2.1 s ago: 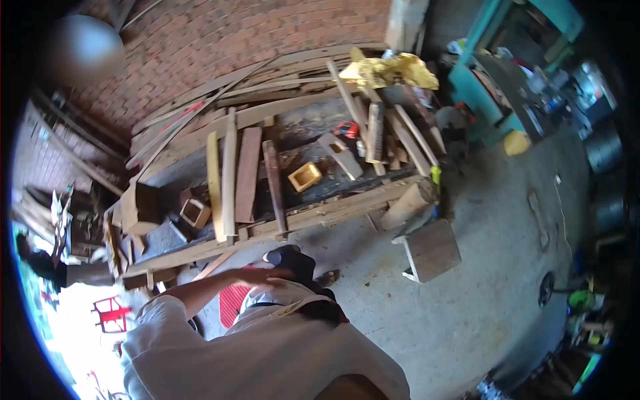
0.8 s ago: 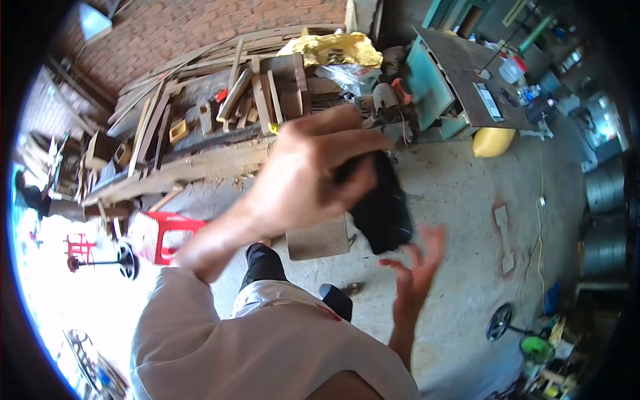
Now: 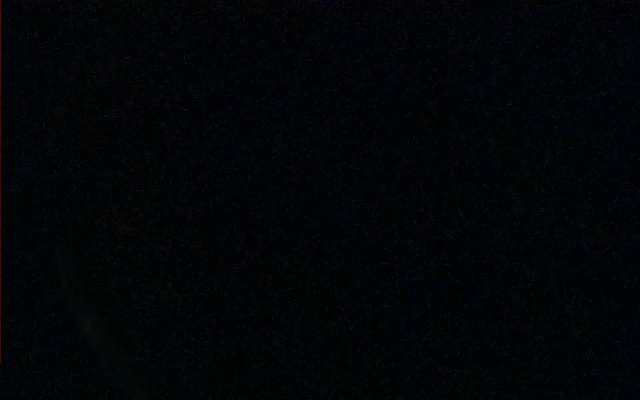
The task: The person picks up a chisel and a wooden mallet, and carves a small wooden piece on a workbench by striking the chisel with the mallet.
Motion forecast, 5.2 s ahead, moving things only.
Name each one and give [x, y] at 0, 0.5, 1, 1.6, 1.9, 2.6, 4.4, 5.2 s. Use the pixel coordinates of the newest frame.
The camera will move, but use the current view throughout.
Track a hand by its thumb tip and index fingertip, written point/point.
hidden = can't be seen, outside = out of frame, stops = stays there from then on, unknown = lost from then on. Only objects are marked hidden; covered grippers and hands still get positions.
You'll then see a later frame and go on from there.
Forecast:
small black phone-like device: hidden hidden hidden hidden hidden hidden [522, 83] [401, 288]
left hand: [322, 238]/[353, 14] [496, 68]/[467, 34] [528, 67]/[494, 47] [531, 59]/[500, 45] [531, 55]/[503, 44] [538, 54]/[517, 49] [525, 87]/[514, 74] [387, 290]/[381, 289]

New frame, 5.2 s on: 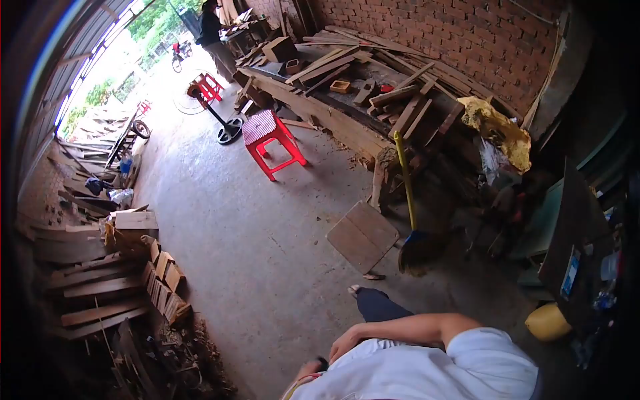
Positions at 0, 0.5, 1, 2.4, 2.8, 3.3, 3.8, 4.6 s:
wooden-handled chisel: hidden hidden hidden [264, 67] [264, 67] [264, 67] [264, 67] [253, 54]
long dark wooden mallet: [328, 78] [328, 78] [328, 78] [328, 78] [328, 78] [328, 78] [328, 78] [298, 75]
small black phone-like device: [321, 364] [266, 312] [212, 240] hidden hidden hidden hidden hidden
left hand: [309, 353]/[309, 349] [252, 312]/[254, 310] [206, 234]/[217, 242] [196, 78]/[201, 75] [215, 58]/[219, 54] [246, 99]/[250, 99] [251, 71]/[258, 68] [252, 53]/[254, 48]
right hand: [331, 365]/[334, 365] [237, 321]/[242, 325] [229, 235]/[234, 237] [197, 76]/[199, 77] [218, 55]/[219, 57] [284, 88]/[287, 90] [276, 87]/[281, 87] [277, 87]/[283, 82]

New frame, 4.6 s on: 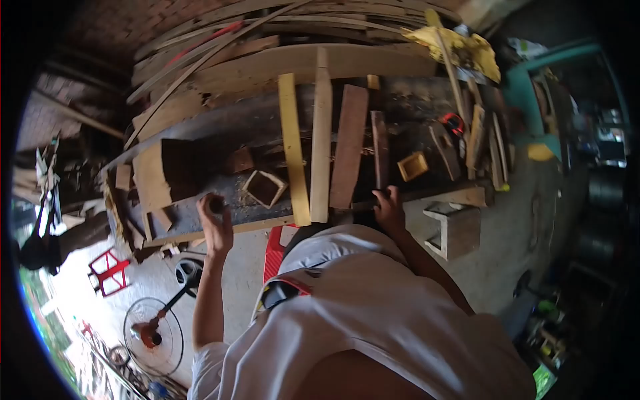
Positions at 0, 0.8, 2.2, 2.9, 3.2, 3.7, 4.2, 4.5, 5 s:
wooden-handled chisel: [215, 205] [217, 206] [254, 206] [349, 200] [377, 189] [405, 182] [423, 199] [412, 191] [435, 211]
long dark wooden mallet: [381, 158] [382, 159] [382, 157] [394, 158] [424, 181] [450, 201] [446, 215] [445, 217] [459, 211]
small hollowed square wooden piece: [264, 188] [264, 188] [269, 201] [396, 187] [400, 191] stops
left hand: [225, 208]/[213, 194] [232, 194]/[223, 194] [275, 221]/[249, 183] [387, 207]/[400, 169] [401, 190]/[396, 178] [437, 175]/[433, 181] [442, 204]/[436, 206] [435, 195]/[427, 200] [446, 218]/[448, 204]
right hand: [376, 208]/[375, 191] [383, 203]/[386, 189] [394, 183]/[399, 159] [411, 175]/[418, 162] [447, 199]/[442, 188] [457, 218]/[458, 209] [444, 236]/[450, 226] [444, 240]/[451, 233] [457, 246]/[470, 232]

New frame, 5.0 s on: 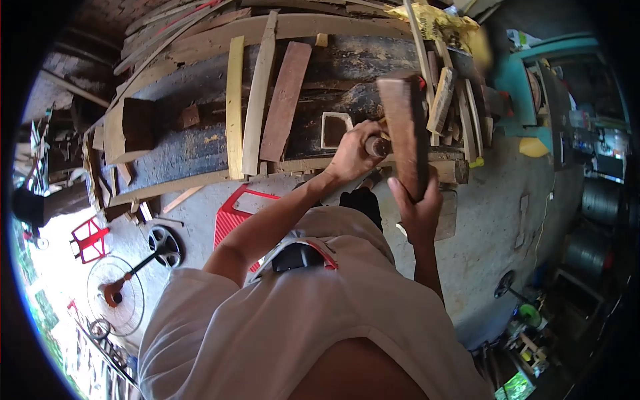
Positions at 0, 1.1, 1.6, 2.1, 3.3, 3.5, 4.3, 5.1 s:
wooden-handled chisel: [372, 145] [350, 102] [290, 107] [330, 85] [341, 95] [329, 87] [324, 93] [303, 100]
long dark wooden mallet: [410, 155] [408, 152] [410, 144] [408, 141] [422, 155] [421, 157] [417, 141] [338, 83]
left hand: [386, 154]/[386, 135] [371, 109]/[363, 101] [262, 65]/[266, 80] [347, 64]/[340, 75] [368, 102]/[358, 93] [341, 89]/[338, 76] [342, 95]/[333, 89] [327, 98]/[321, 92]
right hand: [392, 181]/[413, 167] [397, 175]/[413, 165] [402, 167]/[421, 156] [401, 166]/[419, 156] [413, 172]/[420, 171] [412, 175]/[420, 173] [410, 164]/[421, 158] [353, 113]/[373, 93]

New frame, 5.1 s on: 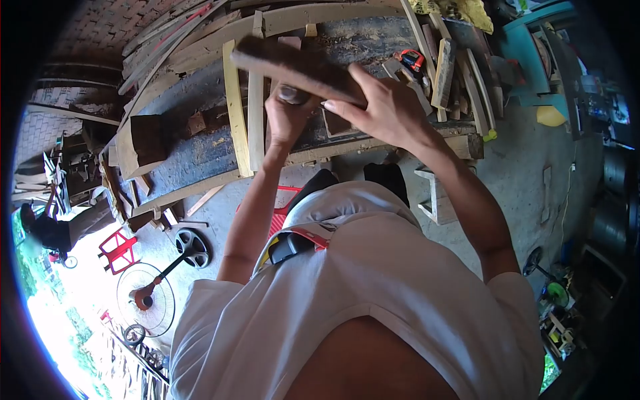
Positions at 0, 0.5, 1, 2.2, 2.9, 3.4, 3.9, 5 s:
wooden-handled chisel: [292, 98] [295, 104] [312, 99] [315, 108] [321, 103] [317, 102] [314, 102] [320, 102]
long dark wooden mallet: [315, 78] [381, 95] [370, 80] [326, 89] [372, 86] [337, 108] [383, 103] [390, 93]
left hand: [315, 92]/[308, 87] [318, 97]/[308, 95] [330, 95]/[323, 92] [332, 106]/[324, 95] [337, 101]/[330, 92] [330, 108]/[325, 98] [331, 100]/[322, 99] [345, 110]/[339, 105]
right hand: [333, 106]/[354, 81] [381, 121]/[399, 108] [373, 113]/[394, 95] [340, 117]/[362, 94] [374, 126]/[392, 110] [346, 142]/[369, 119] [383, 136]/[401, 124] [387, 126]/[406, 114]

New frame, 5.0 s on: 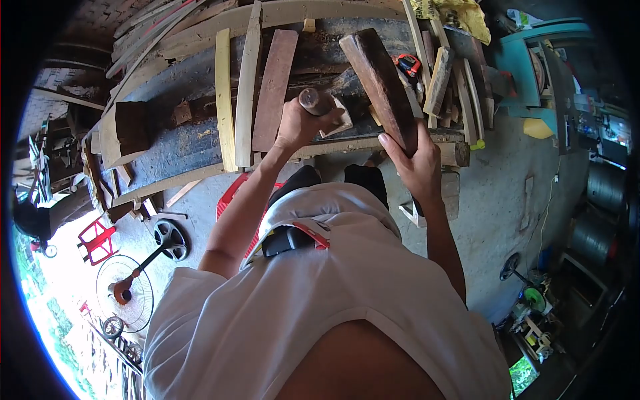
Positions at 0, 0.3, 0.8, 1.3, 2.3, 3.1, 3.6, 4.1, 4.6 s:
wooden-handled chisel: [314, 104] [335, 105] [356, 125] [333, 79] hidden [344, 89] [377, 139] [343, 77] [336, 83]
long dark wooden mallet: [388, 103] [389, 86] [371, 118] [403, 124] [384, 125] [419, 122] [403, 123] [414, 126] [413, 115]
left hand: [339, 115]/[333, 109] [353, 113]/[342, 107] [365, 138]/[356, 121] [351, 94]/[335, 90] [372, 138]/[372, 123] [358, 102]/[344, 95] [374, 146]/[376, 126] [359, 92]/[342, 83] [356, 92]/[339, 88]
right hand: [382, 136]/[401, 125] [376, 129]/[396, 115] [374, 159]/[397, 141] [391, 157]/[404, 148] [391, 163]/[411, 143] [405, 151]/[416, 145] [394, 160]/[413, 144] [401, 156]/[418, 146] [400, 149]/[417, 136]

